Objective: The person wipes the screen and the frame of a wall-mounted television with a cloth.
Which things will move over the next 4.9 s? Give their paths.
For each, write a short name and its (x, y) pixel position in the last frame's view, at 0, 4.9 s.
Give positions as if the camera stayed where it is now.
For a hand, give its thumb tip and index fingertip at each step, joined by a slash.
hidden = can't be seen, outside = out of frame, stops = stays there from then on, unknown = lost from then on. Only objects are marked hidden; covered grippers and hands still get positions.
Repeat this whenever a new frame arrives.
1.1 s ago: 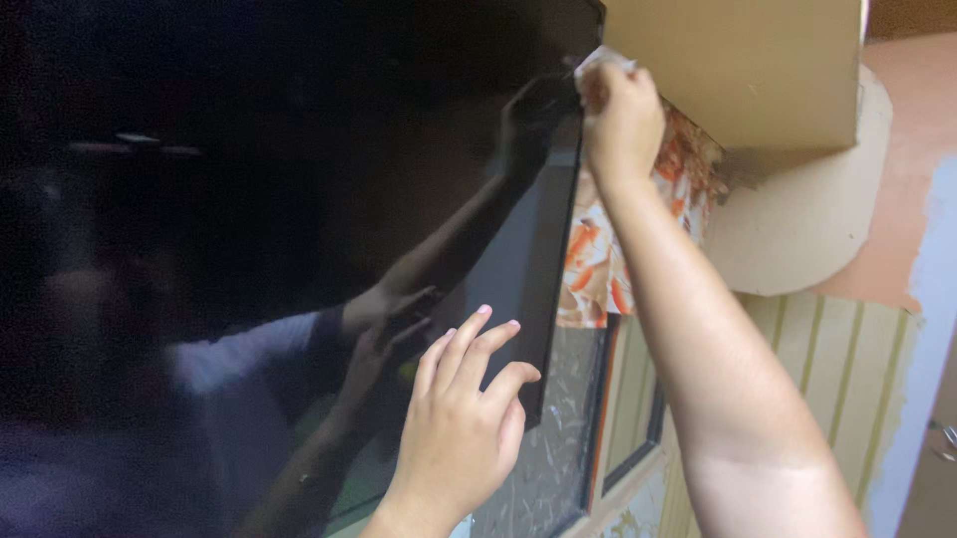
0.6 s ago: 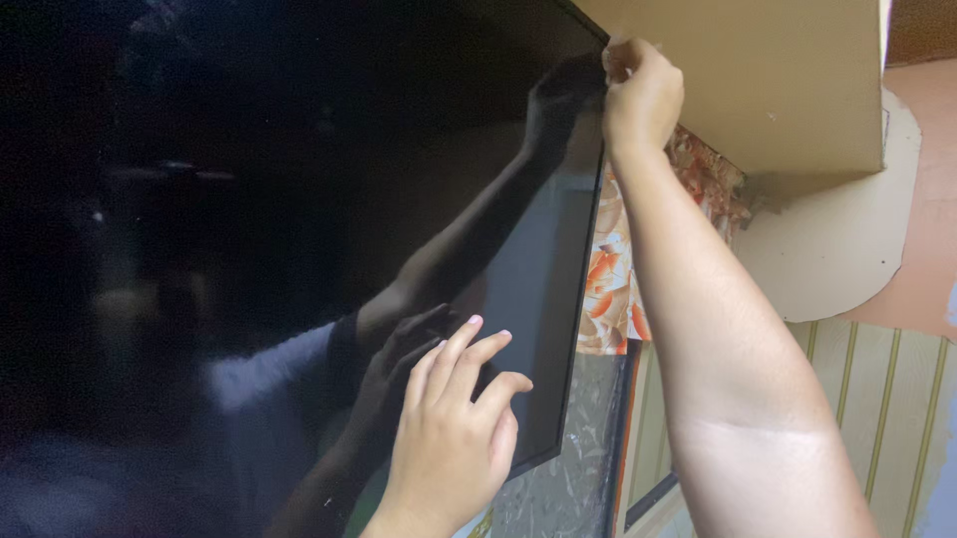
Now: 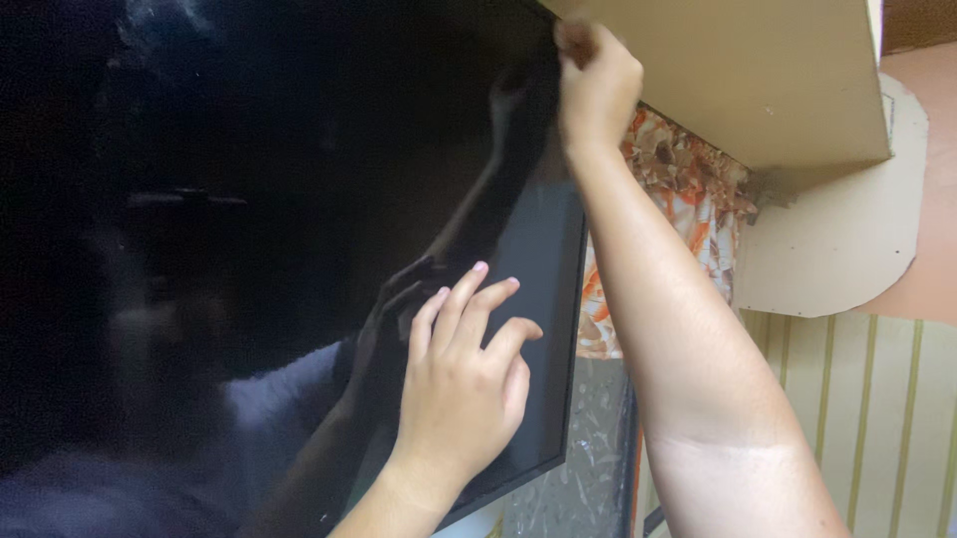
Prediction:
left hand: (514, 357)/(529, 337) (561, 202)/(561, 184)
right hand: (569, 45)/(567, 28) (585, 447)/(584, 435)

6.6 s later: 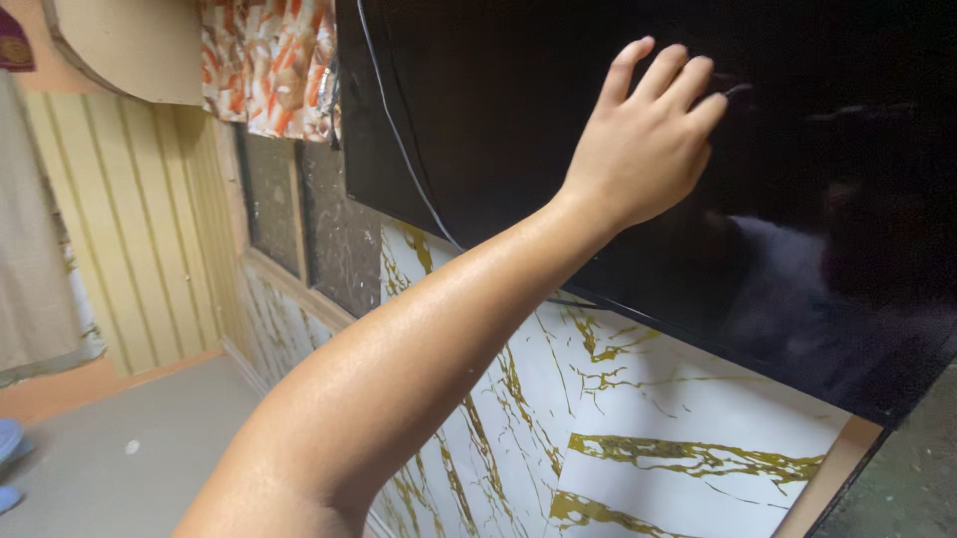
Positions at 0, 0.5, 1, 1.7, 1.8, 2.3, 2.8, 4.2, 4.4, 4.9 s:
left hand: (699, 138)/(705, 105) (659, 162)/(673, 128) (630, 193)/(652, 145) (669, 218)/(698, 180) (685, 226)/(716, 185) (806, 278)/(862, 219) (832, 329)/(852, 270) (805, 358)/(730, 345) (815, 365)/(734, 347) (823, 358)/(779, 369)

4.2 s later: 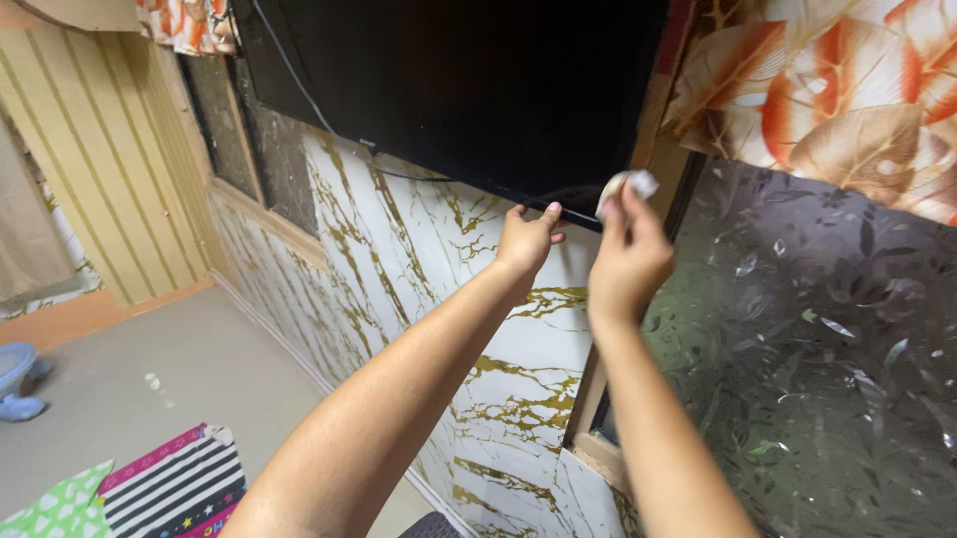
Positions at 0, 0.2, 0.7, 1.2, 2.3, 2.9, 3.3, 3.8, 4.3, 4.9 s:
small white cloth: (627, 188) (625, 203) (635, 148) (612, 215) (627, 190) (626, 150) (643, 26) (647, 84) outside outside
left hand: (557, 202)/(531, 205) (567, 207)/(535, 206) (569, 200)/(563, 219) (566, 193)/(559, 209) (575, 198)/(511, 158) (625, 188)/(564, 144) (624, 187)/(566, 143) (623, 187)/(565, 145) (627, 193)/(567, 148) (678, 36)/outside
right hand: (611, 205)/(628, 188) (613, 215)/(628, 196) (629, 158)/(642, 133) (610, 214)/(611, 205) (631, 205)/(638, 177) (626, 175)/(627, 149) (647, 61)/(641, 28) (655, 109)/(631, 106) (673, 9)/outside outside

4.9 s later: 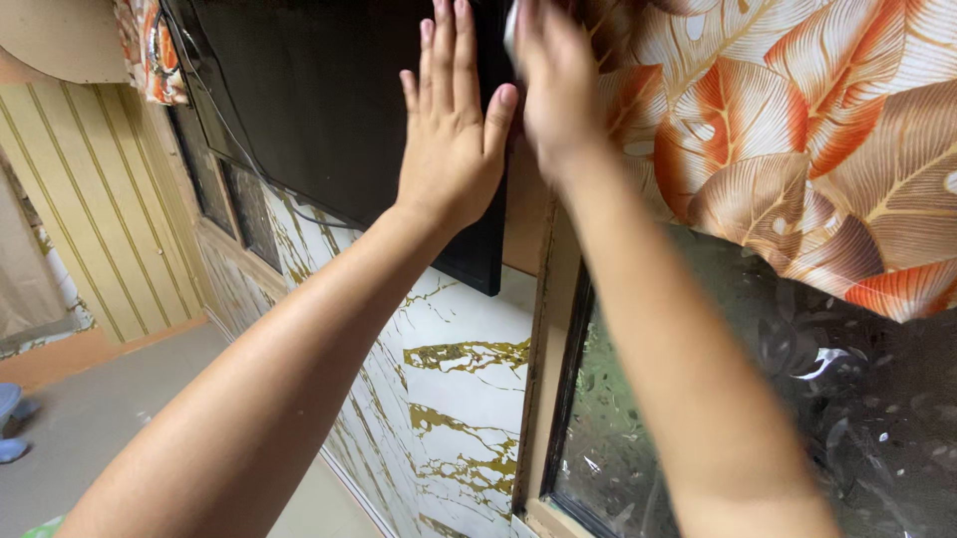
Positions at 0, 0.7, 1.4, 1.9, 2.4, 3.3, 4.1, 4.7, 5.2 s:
small white cloth: (513, 27) (505, 238) (441, 284) (492, 279) outside (475, 18) outside outside outside
left hand: (510, 89)/(459, 10) (497, 92)/(454, 9) (496, 97)/(451, 9) (491, 100)/(442, 9) (490, 107)/outside (466, 95)/(419, 7) (470, 111)/(417, 20) stops
right hand: (529, 24)/(508, 29) (501, 261)/(504, 228) (495, 273)/(469, 251) (498, 284)/(493, 271) outside outside/(468, 47) outside outside outside

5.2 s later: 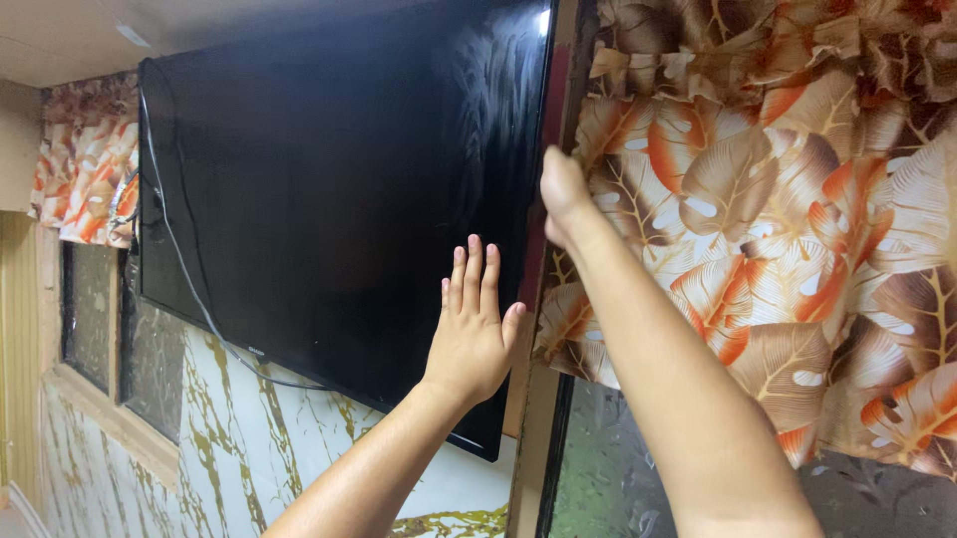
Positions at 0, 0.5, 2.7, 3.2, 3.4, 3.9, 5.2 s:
left hand: (521, 305)/(489, 245) (529, 306)/(493, 230) (548, 268)/(511, 165) (545, 264)/(511, 163) (544, 264)/(512, 161) (552, 262)/(527, 164) (554, 260)/(531, 168)
right hand: (546, 148)/(516, 156) (563, 110)/(544, 128) (543, 21)/(534, 18) (581, 53)/(573, 46) (564, 119)/(550, 108) (539, 242)/(522, 248) (522, 295)/(511, 261)

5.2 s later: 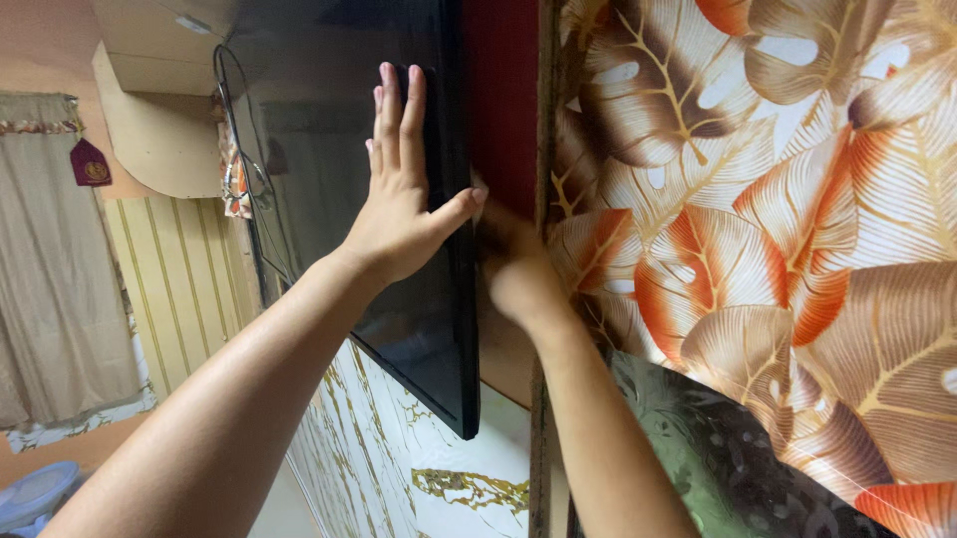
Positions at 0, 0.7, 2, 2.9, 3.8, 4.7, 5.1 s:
small white cloth: hidden (493, 61) (488, 396) hidden (478, 454) (452, 463) (454, 429)
left hand: (483, 202)/(413, 72) (461, 155)/(414, 69) (466, 163)/(420, 78) unknown
right hand: (487, 250)/(467, 206) (497, 118)/(476, 75) (484, 403)/(481, 381) (498, 322)/(475, 324) (495, 421)/(482, 406) (454, 446)/(474, 426) (467, 425)/(457, 410)

